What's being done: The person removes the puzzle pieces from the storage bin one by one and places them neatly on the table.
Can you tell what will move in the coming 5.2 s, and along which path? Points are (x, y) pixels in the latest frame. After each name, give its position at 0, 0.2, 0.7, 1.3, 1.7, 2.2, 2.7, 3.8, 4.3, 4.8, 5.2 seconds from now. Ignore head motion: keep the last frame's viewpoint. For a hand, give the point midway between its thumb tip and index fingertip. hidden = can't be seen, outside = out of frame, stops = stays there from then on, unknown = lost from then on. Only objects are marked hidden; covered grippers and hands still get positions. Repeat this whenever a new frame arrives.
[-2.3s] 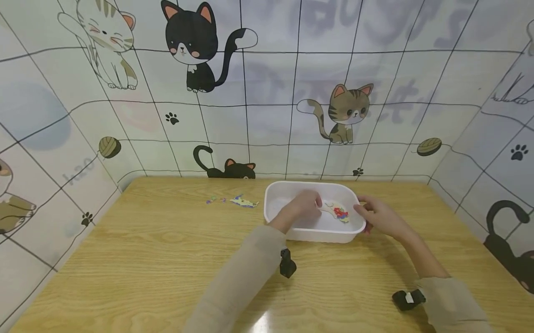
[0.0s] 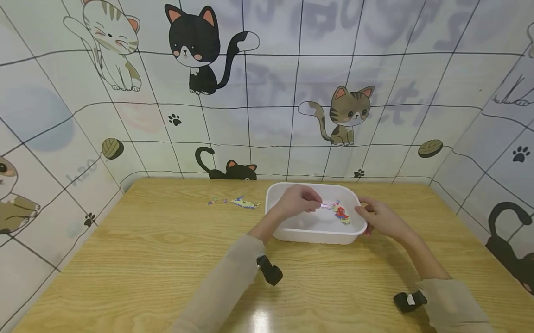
long thin purple puzzle piece: (329, 205) (326, 204) (313, 197) (287, 194) (265, 190) (233, 188) (211, 191) (199, 201) stops
left hand: (324, 204) (321, 203) (308, 196) (281, 188) (260, 185) (228, 184) (204, 186) (192, 197) (193, 198) (194, 193) (210, 189)

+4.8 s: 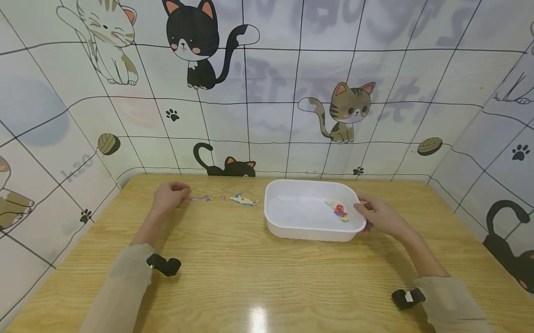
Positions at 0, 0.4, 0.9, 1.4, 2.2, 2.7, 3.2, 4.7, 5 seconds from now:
left hand: (192, 190) (208, 186) (237, 187) (268, 189) (302, 193) (323, 198) (336, 201) (346, 215) (349, 213)

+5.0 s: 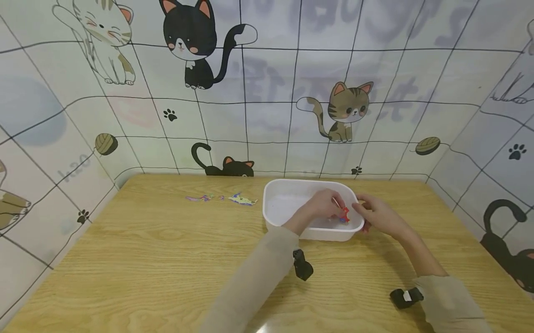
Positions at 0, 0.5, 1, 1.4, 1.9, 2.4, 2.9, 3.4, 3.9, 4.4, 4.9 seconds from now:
red and blue puzzle piece: (344, 215) (337, 203) (326, 196) (314, 193) (291, 187) (265, 185) (232, 185) (201, 187) (183, 194) (173, 199) (173, 198)
left hand: (347, 212) (341, 200) (330, 193) (317, 188) (295, 182) (267, 180) (233, 180) (204, 182) (185, 188) (174, 194) (173, 196)

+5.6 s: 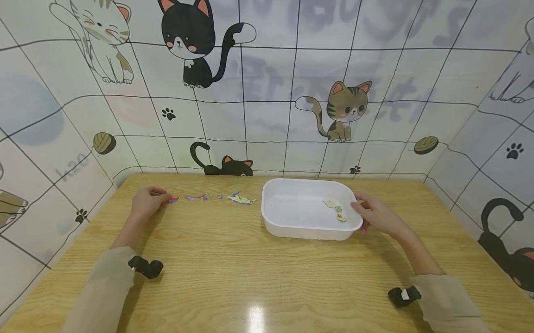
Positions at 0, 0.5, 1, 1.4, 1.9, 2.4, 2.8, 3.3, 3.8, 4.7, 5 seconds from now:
left hand: (171, 195) (176, 185) (202, 179) (228, 182) (261, 186) (293, 194) (312, 198) (327, 204) (337, 211) (340, 219) (338, 218)

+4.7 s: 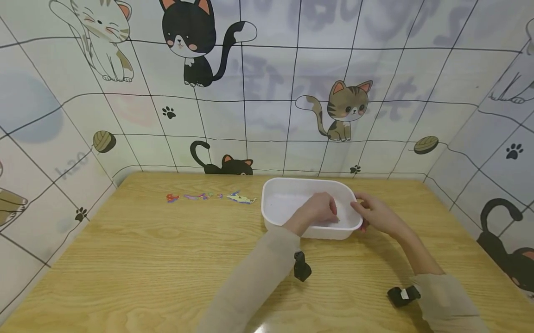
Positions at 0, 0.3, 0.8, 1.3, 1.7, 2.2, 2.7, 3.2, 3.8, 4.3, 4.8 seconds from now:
pale yellow puzzle piece: hidden hidden (335, 220) (336, 219) (336, 210) (329, 198) (316, 189) (302, 186) (271, 184) (254, 191) (249, 206)
left hand: (340, 218) (338, 218) (337, 220) (335, 220) (337, 212) (330, 199) (317, 192) (301, 190) (269, 188) (250, 195) (246, 209)

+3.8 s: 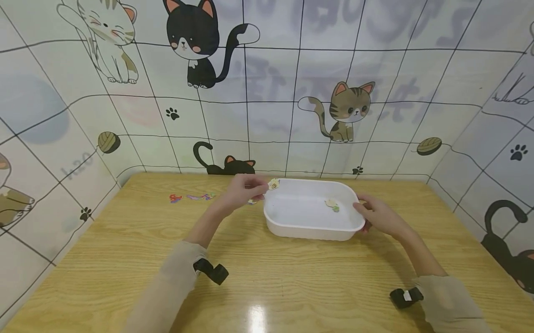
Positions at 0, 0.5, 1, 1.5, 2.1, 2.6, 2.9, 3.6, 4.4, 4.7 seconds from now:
pale yellow puzzle piece: (274, 184) (256, 191) (251, 206) (252, 211) stops
left hand: (271, 189) (252, 196) (248, 209) (250, 213) (250, 209) (255, 195) (264, 189) (304, 190) (336, 205) (339, 209)

